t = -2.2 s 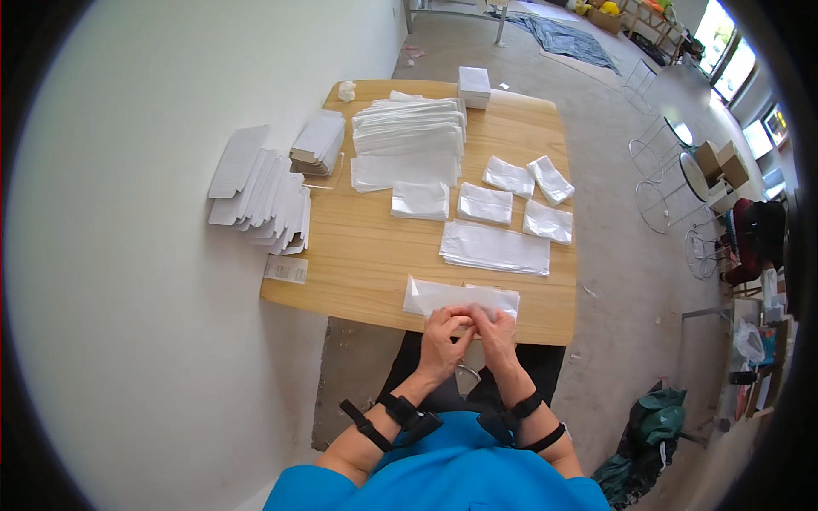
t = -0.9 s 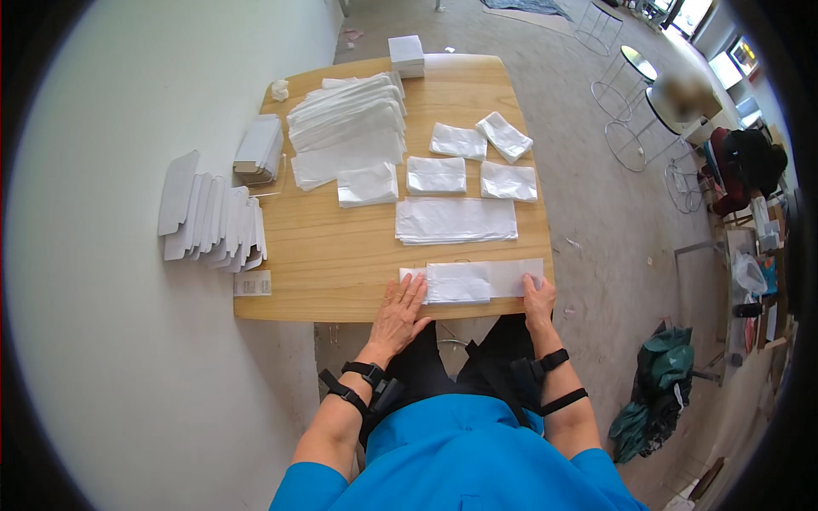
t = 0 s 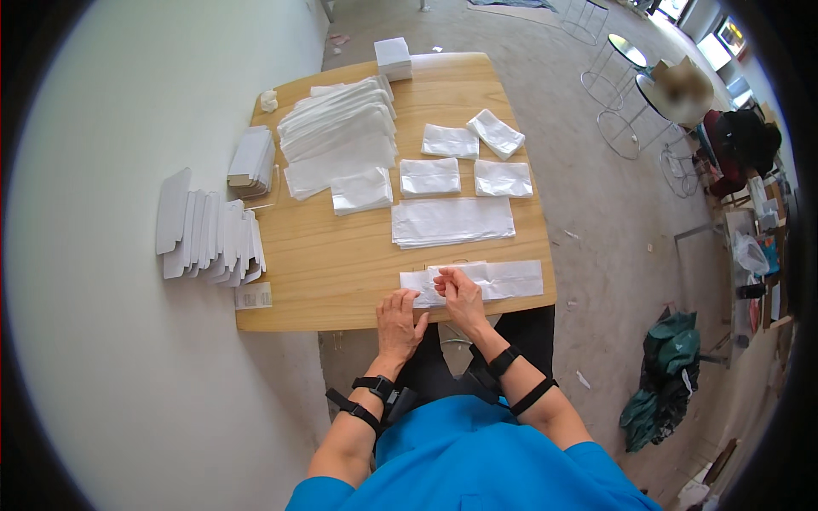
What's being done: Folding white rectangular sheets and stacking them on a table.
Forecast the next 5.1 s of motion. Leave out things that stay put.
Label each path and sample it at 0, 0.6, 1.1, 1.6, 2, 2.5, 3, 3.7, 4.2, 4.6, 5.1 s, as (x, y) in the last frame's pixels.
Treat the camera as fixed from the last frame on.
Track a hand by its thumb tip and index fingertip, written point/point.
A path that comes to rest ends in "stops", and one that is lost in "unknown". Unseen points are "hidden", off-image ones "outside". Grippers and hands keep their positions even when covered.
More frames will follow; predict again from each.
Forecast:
white rectangular sheet: (452, 220) (452, 220) (452, 220) (452, 220) (452, 220) (455, 221) (455, 219) (460, 245) (436, 313) (434, 324) (432, 321)
left hand: (425, 316)/(416, 292) (413, 295)/(409, 292) (446, 298)/(444, 296) (438, 291)/(439, 283) (437, 293)/(437, 284) (412, 293)/(415, 283) (403, 220)/(397, 222) (426, 257)/(427, 252) (380, 320)/(386, 312) (379, 328)/(385, 322) (374, 320)/(382, 318)
right hand: (447, 279)/(440, 272) (448, 280)/(442, 275) (453, 273)/(452, 289) (479, 273)/(484, 283) (481, 281)/(495, 280) (432, 236)/(439, 232) (433, 227)/(437, 227) (507, 230)/(490, 220) (504, 299)/(505, 298) (503, 313)/(500, 312) (500, 310)/(497, 309)

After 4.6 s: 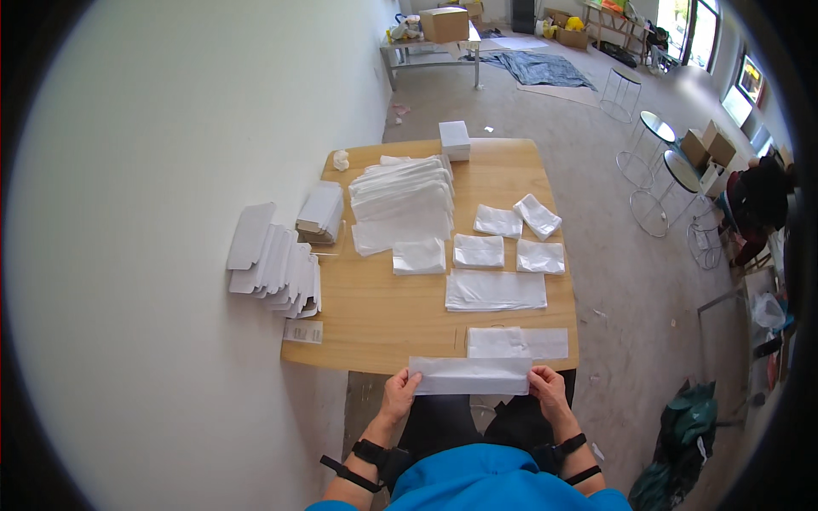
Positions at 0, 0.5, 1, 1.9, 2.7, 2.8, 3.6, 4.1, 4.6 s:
white rectangular sheet: (469, 376) (467, 373) (470, 371) (466, 343) (461, 343) stops
left hand: (419, 373)/(425, 370) (416, 366)/(423, 366) (415, 362)/(419, 364) (415, 335)/(414, 339) (503, 351)/(504, 347) (501, 349)/(502, 344) (500, 348)/(497, 348) (498, 346)/(493, 348) (495, 344)/(490, 347)
right hand: (530, 372)/(528, 371) (528, 369)/(525, 369) (528, 365)/(526, 366) (517, 341)/(524, 344) (515, 340)/(522, 345) (515, 340)/(522, 344) (515, 352)/(521, 347) (521, 345)/(536, 335) (525, 352)/(536, 333)

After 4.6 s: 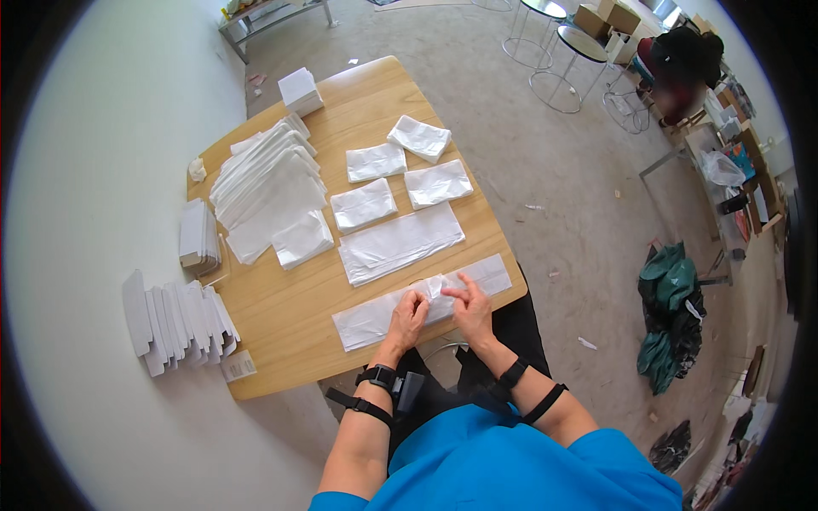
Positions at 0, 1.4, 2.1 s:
white rectangular sheet: (482, 276) (457, 288) (445, 292)
white rectangular sheet: (386, 314) (336, 334) (336, 334)
left hand: (426, 300)/(423, 304) (440, 307)/(437, 289) (441, 309)/(436, 282)
right hand: (463, 297)/(468, 271) (494, 274)/(500, 274) (461, 290)/(473, 258)

